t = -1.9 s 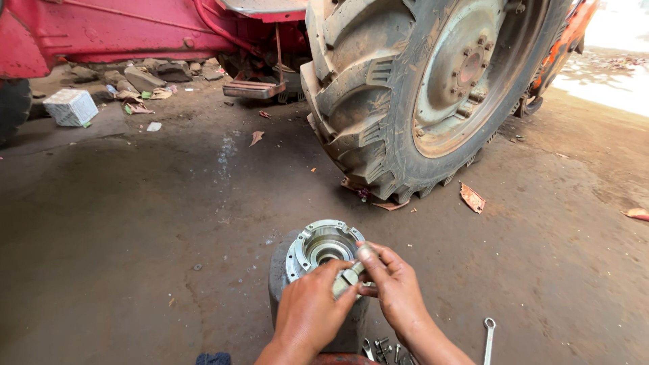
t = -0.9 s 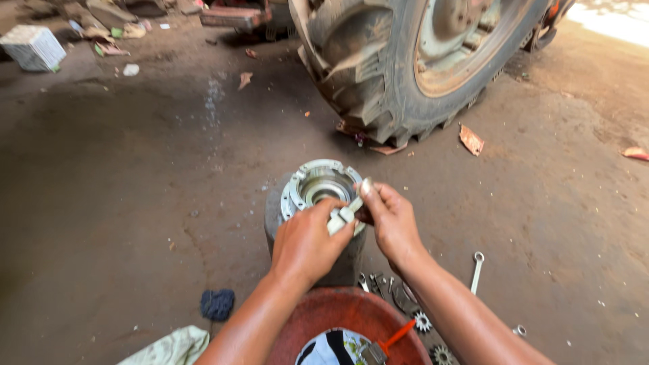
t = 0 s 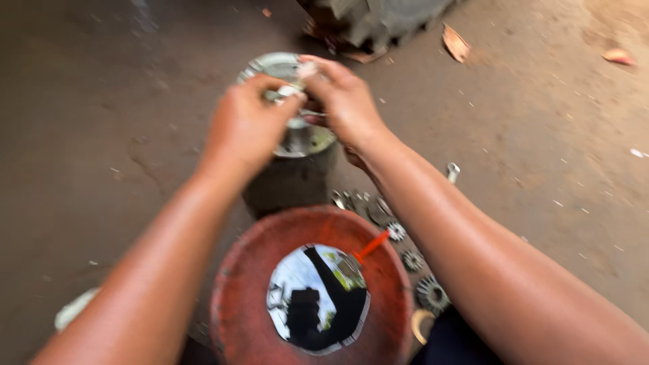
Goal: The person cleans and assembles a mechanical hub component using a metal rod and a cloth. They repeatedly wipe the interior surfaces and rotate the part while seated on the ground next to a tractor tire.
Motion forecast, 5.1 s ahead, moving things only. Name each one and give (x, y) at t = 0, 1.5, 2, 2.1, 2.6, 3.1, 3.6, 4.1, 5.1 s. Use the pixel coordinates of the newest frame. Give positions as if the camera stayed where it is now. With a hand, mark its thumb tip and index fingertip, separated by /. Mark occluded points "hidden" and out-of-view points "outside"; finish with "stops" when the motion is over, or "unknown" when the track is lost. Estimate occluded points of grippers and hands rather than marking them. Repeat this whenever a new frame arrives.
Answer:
steel shaft with flat notched middle: (287, 92) hidden hidden hidden (293, 84) (288, 86) (285, 92) (299, 94) (300, 111)

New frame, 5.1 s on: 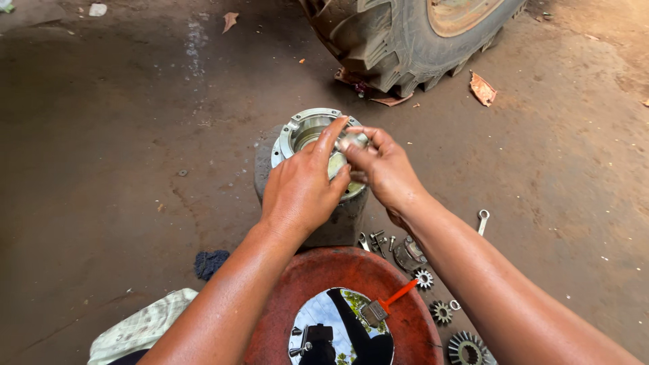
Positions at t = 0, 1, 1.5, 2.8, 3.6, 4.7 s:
left hand: (347, 171)/(342, 115) (351, 169)/(338, 159) stops
right hand: (347, 143)/(347, 134) (352, 149)/(361, 137) (364, 144)/(353, 143) (352, 153)/(355, 149) (362, 155)/(364, 153) (363, 149)/(366, 148)

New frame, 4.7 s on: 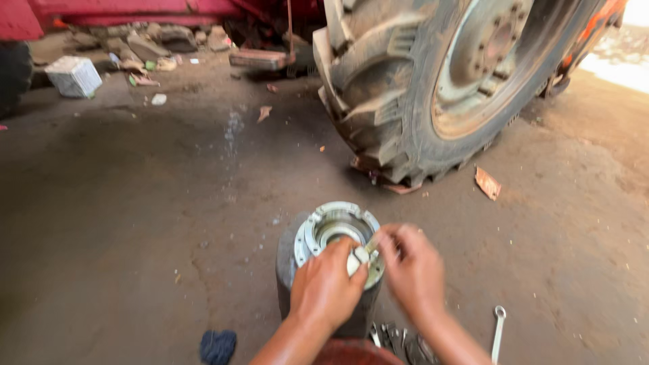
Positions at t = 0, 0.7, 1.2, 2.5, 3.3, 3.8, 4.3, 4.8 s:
steel shaft with flat notched middle: (359, 255) (359, 261) (351, 254) (352, 258) (345, 263) (346, 261) (341, 259) (348, 258)
left hand: (363, 268)/(352, 246) (363, 269)/(353, 248) (357, 262)/(348, 247) (355, 273)/(350, 248) (344, 280)/(340, 256) (350, 277)/(342, 252) (347, 271)/(339, 261) (352, 265)/(341, 261)
right hand: (380, 240)/(383, 237) (376, 242)/(380, 240) (362, 256)/(359, 245) (365, 253)/(360, 241) (366, 266)/(359, 251) (370, 251)/(355, 251) stops

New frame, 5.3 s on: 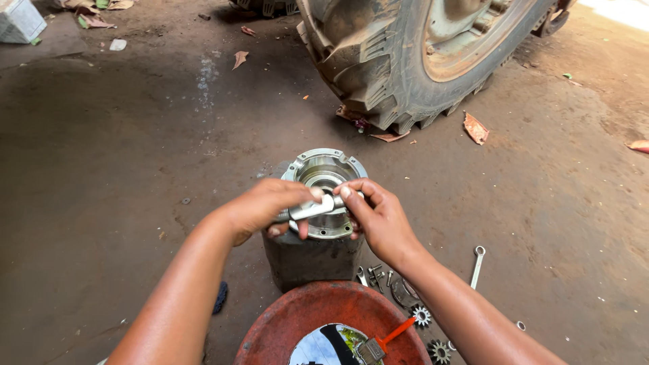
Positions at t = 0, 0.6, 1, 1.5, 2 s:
steel shaft with flat notched middle: (312, 207) (326, 174) (325, 188) (322, 197) (328, 194)
left hand: (312, 189)/(321, 203) (291, 160)/(301, 167) (289, 165)/(302, 181) (278, 167)/(294, 180) (314, 171)/(325, 179)
right hand: (345, 192)/(337, 195) (364, 178)/(352, 181) (361, 174)/(349, 184) (350, 189)/(341, 189) (351, 205)/(341, 217)

